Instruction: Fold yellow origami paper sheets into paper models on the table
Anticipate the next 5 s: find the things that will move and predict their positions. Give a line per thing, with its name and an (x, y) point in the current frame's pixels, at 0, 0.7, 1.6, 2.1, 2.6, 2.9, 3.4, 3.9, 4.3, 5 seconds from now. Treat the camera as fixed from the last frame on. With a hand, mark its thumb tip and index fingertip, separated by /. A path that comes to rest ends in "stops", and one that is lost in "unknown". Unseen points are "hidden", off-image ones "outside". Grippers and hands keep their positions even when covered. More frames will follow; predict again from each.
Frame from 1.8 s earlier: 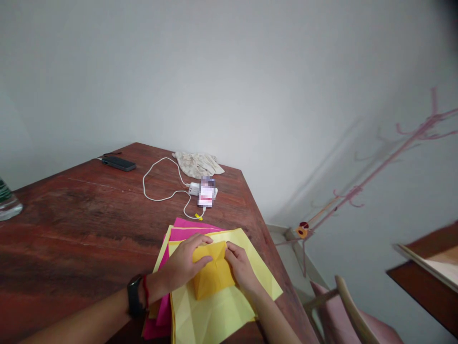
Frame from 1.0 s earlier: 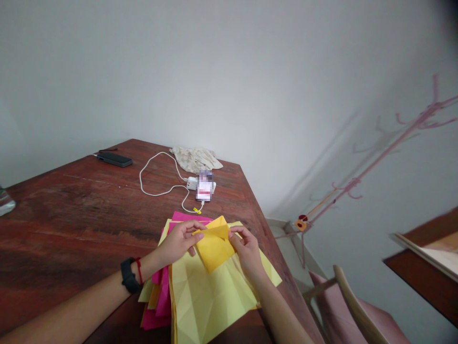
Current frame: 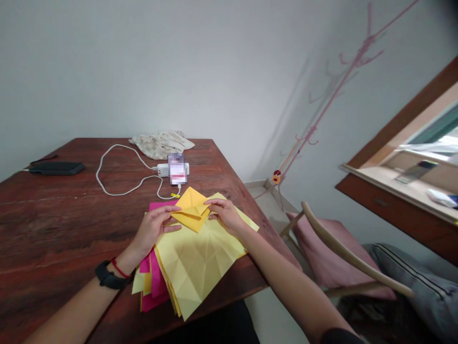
golden yellow origami boat: (191, 209) (191, 208) (190, 205) (191, 212) (193, 222) (192, 226) (192, 226) (193, 226) (193, 227) (188, 226)
left hand: (176, 212)/(179, 211) (182, 217)/(181, 209) (183, 218)/(180, 203) (180, 217)/(184, 213) (190, 225)/(194, 221) (191, 227)/(195, 221) (191, 227)/(194, 228) (191, 226)/(194, 229) (193, 228)/(196, 224) (185, 217)/(192, 214)
right hand: (206, 207)/(204, 205) (206, 207)/(204, 210) (203, 214)/(203, 202) (202, 212)/(202, 208) (201, 216)/(198, 215) (200, 216)/(198, 219) (201, 215)/(197, 219) (201, 214)/(196, 220) (201, 213)/(196, 220) (193, 221)/(197, 223)

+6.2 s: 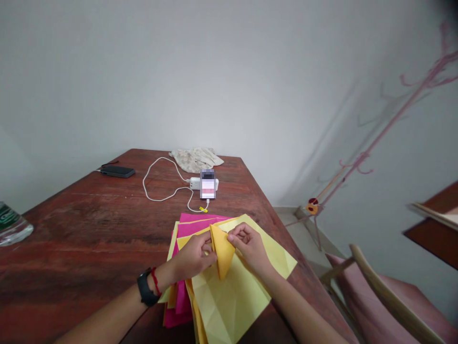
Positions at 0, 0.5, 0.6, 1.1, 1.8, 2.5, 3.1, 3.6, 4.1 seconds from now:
golden yellow origami boat: (223, 250) (220, 239) (222, 237) (219, 244) (220, 235) (216, 229) (220, 236) stops
left hand: (221, 257)/(228, 236) (207, 241)/(221, 225) (210, 242)/(222, 223) (218, 239)/(218, 229) (210, 226)/(214, 223) (214, 232)/(211, 220) (201, 235)/(205, 208) (207, 255)/(226, 248) (213, 249)/(219, 245)
right hand: (227, 237)/(233, 238) (225, 243)/(225, 228) (229, 238)/(226, 227) (227, 241)/(225, 234) (234, 231)/(233, 233) (237, 227)/(236, 224) (237, 237)/(238, 224) (222, 264)/(216, 239) (223, 268)/(224, 238)

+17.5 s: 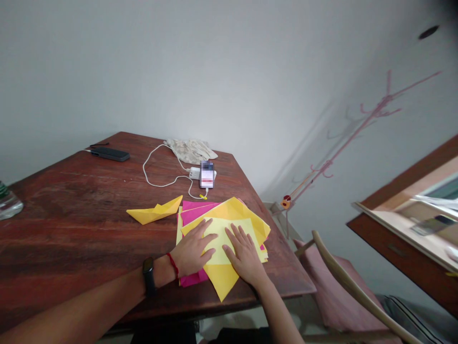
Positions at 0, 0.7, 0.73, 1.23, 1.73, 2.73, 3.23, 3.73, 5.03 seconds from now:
pale yellow creased paper sheet: (228, 240) (228, 242) (228, 242) (225, 242) (227, 241) (218, 235) (213, 234) (212, 228) (208, 226)
left hand: (213, 251)/(219, 238) (208, 232)/(216, 230) (209, 232)/(217, 231) (208, 232)/(217, 227) (208, 224)/(213, 218) (194, 218)/(205, 221) (192, 211)/(201, 214) (220, 251)/(213, 249) (213, 260)/(216, 251)
right hand: (225, 248)/(225, 229) (232, 251)/(228, 244) (232, 251)/(227, 244) (222, 266)/(223, 240) (220, 273)/(222, 239) (228, 261)/(224, 243) (244, 252)/(234, 246) (229, 238)/(230, 232) (220, 239)/(221, 237)

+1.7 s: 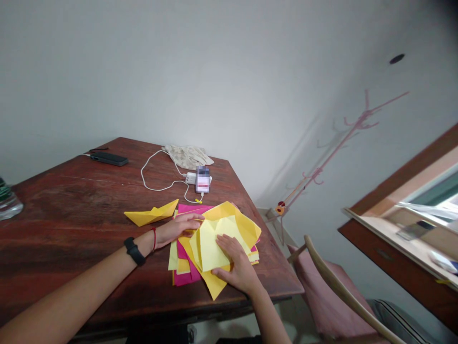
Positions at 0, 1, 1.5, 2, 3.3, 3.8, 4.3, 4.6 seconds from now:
pale yellow creased paper sheet: (220, 242) (211, 237) (207, 236) (205, 230) (203, 229) (206, 230) (215, 231) (211, 227)
left hand: (202, 225)/(207, 220) (189, 221)/(199, 223) (187, 214)/(195, 217) (212, 252)/(207, 250) (206, 261)/(209, 253) (190, 242)/(203, 243) (205, 242)/(216, 226) (199, 241)/(201, 243)
right hand: (212, 274)/(215, 240) (221, 262)/(217, 245) (236, 253)/(226, 247) (222, 239)/(223, 234) (214, 241)/(214, 240) (211, 245)/(212, 238) (209, 249)/(209, 239) (218, 237)/(215, 235)

